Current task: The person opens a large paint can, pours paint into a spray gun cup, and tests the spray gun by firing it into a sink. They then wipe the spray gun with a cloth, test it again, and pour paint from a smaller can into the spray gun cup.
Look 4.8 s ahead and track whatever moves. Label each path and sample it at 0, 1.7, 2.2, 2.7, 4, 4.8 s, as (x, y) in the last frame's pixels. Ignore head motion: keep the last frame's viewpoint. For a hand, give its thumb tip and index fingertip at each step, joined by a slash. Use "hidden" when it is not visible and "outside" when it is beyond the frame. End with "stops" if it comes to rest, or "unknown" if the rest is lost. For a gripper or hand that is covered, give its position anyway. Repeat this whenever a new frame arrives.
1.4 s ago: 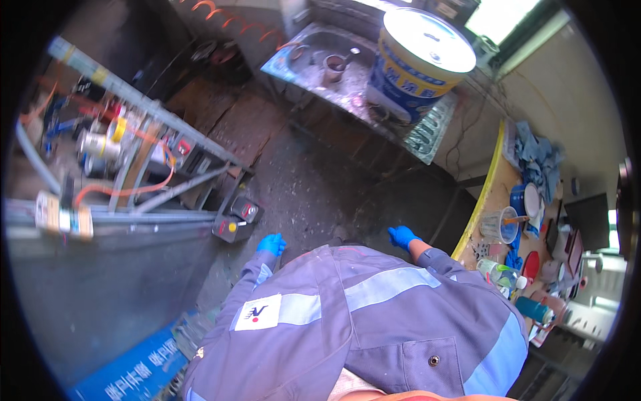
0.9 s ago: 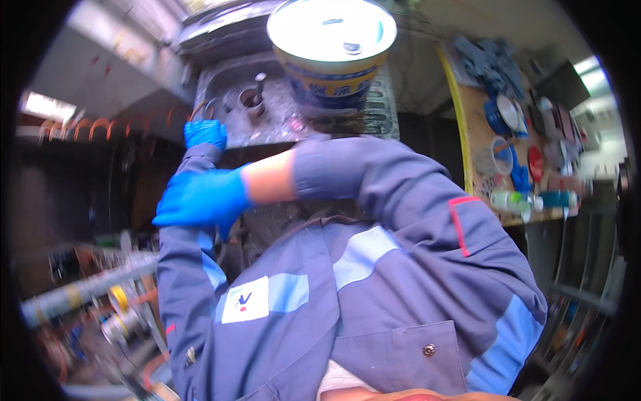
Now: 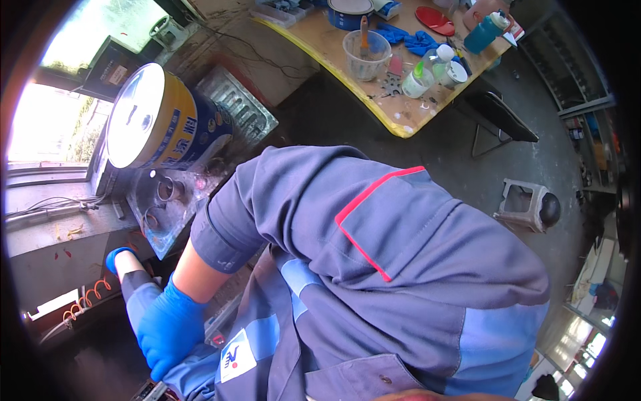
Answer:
dark red paint can: hidden (171, 393) (171, 393) (173, 392) (155, 364) (162, 371)
left hand: (173, 214)/(168, 220) (141, 357)/(127, 367) (149, 382)/(146, 386) (146, 379)/(142, 386) (138, 363)/(150, 388) (140, 365)/(162, 394)
right hand: (181, 361)/(166, 370) (130, 349)/(119, 363) (166, 391)/(154, 396) (174, 393)/outside outside (162, 393)/outside

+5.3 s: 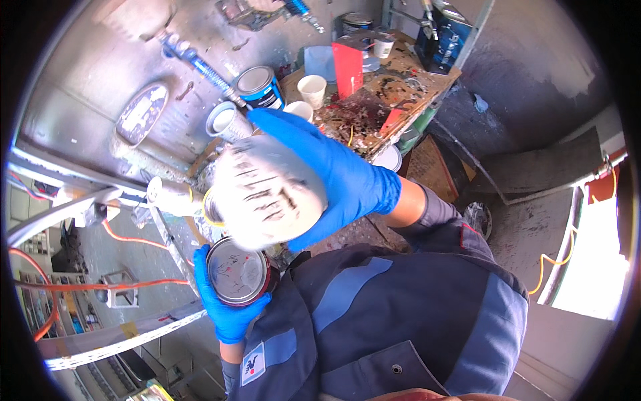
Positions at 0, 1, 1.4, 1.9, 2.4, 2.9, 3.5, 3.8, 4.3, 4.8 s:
dark red paint can: (240, 271) (251, 269) (253, 268) (278, 275) (269, 271) (275, 303) (248, 372) (253, 388) (227, 381) (176, 356)
white lidded plastic cup with handwriting: (266, 192) (183, 279) (184, 312) (220, 339) (204, 325) (222, 375) outside outside outside (152, 373)
black paint can: (357, 27) (357, 27) (357, 27) (357, 27) (380, 25) (455, 66) (272, 300) (252, 340) (228, 345) (192, 335)
left hand: (268, 295)/(202, 255) (250, 300)/(227, 275) (242, 292)/(220, 284) (268, 291)/(238, 297) (263, 289)/(232, 296) (268, 321)/(230, 323) (261, 395)/outside (259, 400)/outside (223, 387)/outside (170, 359)/(159, 376)
right hand: (294, 240)/(264, 111) (430, 72)/(435, 51) (376, 32)/(389, 9) (340, 32)/(354, 4) (375, 40)/(391, 1) (478, 67)/(465, 30) (298, 318)/(236, 299) (273, 355)/(217, 350) (241, 356)/(189, 350) (202, 353)/(159, 326)

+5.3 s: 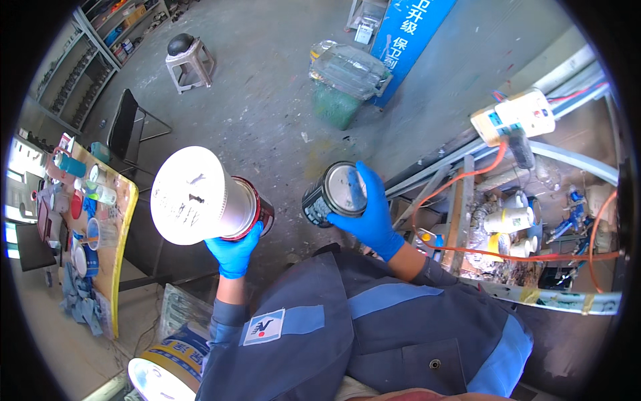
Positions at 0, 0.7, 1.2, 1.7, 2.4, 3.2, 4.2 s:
dark red paint can: (251, 211) (241, 61) (257, 18) outside outside outside hidden
white lidded plastic cup with handwriting: (200, 197) (202, 51) (233, 9) outside outside outside (243, 45)
black paint can: (335, 194) (319, 60) (323, 20) (334, 9) outside outside (210, 35)
left hand: (260, 224)/(218, 198) (241, 65)/(215, 55) (256, 21)/(243, 12) outside outside outside (219, 47)/(220, 50)
right hand: (332, 215)/(362, 163) (316, 62)/(338, 37) (316, 19)/(338, 7) (326, 5)/(351, 0) outside outside (222, 9)/(193, 26)

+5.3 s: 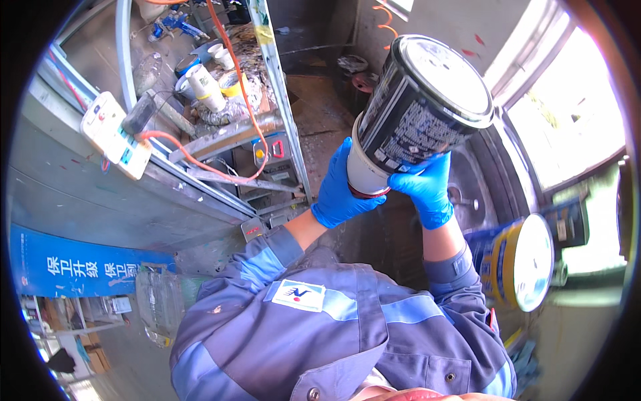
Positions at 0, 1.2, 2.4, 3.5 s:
dark red paint can: (367, 194) (295, 59) (206, 24) (197, 57)
white lidded plastic cup with handwriting: (367, 170) (282, 43) (200, 7) (203, 19)
black paint can: (421, 105) outside outside (187, 14)
left hand: (386, 198)/(360, 140) (304, 35)/(273, 32) (211, 11)/(186, 8) (195, 63)/(186, 71)
right hand: (389, 180)/(419, 111) outside outside (194, 16)/(184, 9)

